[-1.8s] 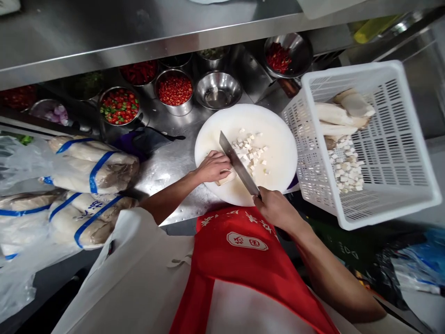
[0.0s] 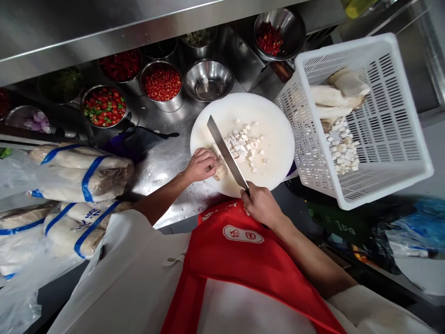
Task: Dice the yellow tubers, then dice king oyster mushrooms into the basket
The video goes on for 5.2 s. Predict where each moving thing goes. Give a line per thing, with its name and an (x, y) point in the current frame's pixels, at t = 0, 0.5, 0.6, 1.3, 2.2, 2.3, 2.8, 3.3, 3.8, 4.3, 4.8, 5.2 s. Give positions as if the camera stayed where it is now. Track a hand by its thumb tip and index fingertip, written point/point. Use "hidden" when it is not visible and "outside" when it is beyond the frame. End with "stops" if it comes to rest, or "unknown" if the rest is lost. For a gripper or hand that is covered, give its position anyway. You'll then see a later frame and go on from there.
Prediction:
steel cleaver with black handle: (227, 154) (220, 159) (224, 156) (221, 171) (268, 167) (267, 167) (262, 163) (275, 182) (296, 170) (266, 150) (418, 130) outside
diced king oyster mushroom pieces: (235, 150) (233, 152) (236, 149) (234, 151) (226, 145) (226, 144) (228, 139) (212, 140) (221, 149) (223, 146) (307, 121) (223, 151)
left hand: (217, 166)/(216, 167) (217, 169)/(217, 168) (215, 170)/(216, 169) (214, 170)/(212, 169) (218, 177)/(215, 172) (220, 175)/(217, 169) (264, 164)/(260, 147) (235, 125)/(225, 115) (268, 144)/(262, 135) (258, 130)/(257, 127) (411, 106)/(405, 98) (361, 154)/(353, 153)
right hand: (243, 191)/(243, 191) (235, 189)/(235, 190) (238, 191)/(237, 190) (239, 204)/(240, 207) (269, 215)/(269, 185) (268, 213)/(269, 185) (277, 198)/(263, 180) (307, 219)/(291, 198) (294, 195)/(292, 193) (258, 178)/(259, 174) (383, 174)/(377, 170) (413, 172)/(413, 175)

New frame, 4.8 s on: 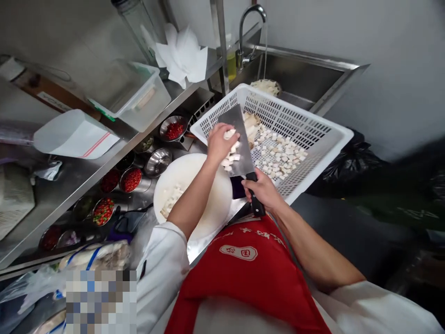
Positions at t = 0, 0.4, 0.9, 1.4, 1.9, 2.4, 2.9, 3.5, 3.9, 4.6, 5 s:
steel cleaver with black handle: (239, 148) (306, 127) (295, 148) (234, 190) (198, 215) (202, 205) (284, 152) (265, 155) (201, 184) (190, 196) (255, 146)
diced king oyster mushroom pieces: (230, 151) (178, 204) (178, 204) (180, 207) (180, 201) (184, 192) (269, 130) (176, 186) (179, 195) (186, 190) (250, 142)
left hand: (237, 133)/(234, 131) (266, 159)/(266, 160) (261, 170)/(263, 170) (172, 209)/(167, 200) (184, 208)/(176, 205) (186, 197)/(177, 197) (266, 138)/(253, 130) (180, 176)/(173, 176) (178, 210)/(174, 198) (191, 187)/(186, 184) (254, 147)/(252, 142)
right hand: (242, 182)/(246, 178) (293, 159)/(301, 159) (280, 171)/(292, 168) unknown

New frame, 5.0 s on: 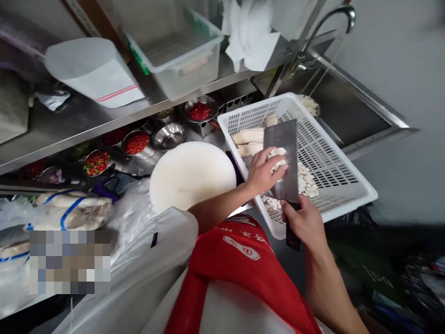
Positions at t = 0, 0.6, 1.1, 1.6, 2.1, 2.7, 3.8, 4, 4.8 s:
steel cleaver with black handle: (284, 167) (337, 187) (335, 184) (248, 181) (203, 185) (193, 197) (175, 195) (165, 190) (195, 204)
diced king oyster mushroom pieces: (278, 160) (284, 178) stops
long king oyster mushroom: (249, 148) (273, 145) (283, 138) (164, 184) (180, 207) (183, 206) (179, 203) (174, 203) (183, 205)
left hand: (284, 169)/(282, 162) (255, 156)/(252, 145) (266, 144)/(267, 152) (176, 180)/(168, 177) (192, 210)/(190, 198) (188, 207)/(185, 202) (187, 204)/(185, 203) stops
right hand: (280, 201)/(286, 206) (327, 208)/(325, 214) (324, 209)/(322, 214) (259, 211)/(263, 213) (219, 207)/(217, 201) (213, 210)/(214, 207) (193, 207)/(197, 210) (183, 202)/(188, 205) (214, 217)/(218, 219)

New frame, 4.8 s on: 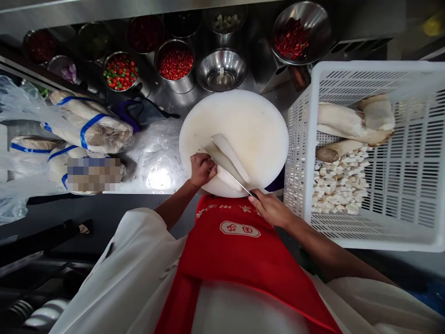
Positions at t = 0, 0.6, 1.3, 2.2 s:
steel cleaver with black handle: (228, 172) (223, 168) (214, 161) (223, 170)
right hand: (249, 196)/(248, 197) (254, 206)/(245, 195) (238, 187)/(236, 188) (249, 198)/(252, 203)

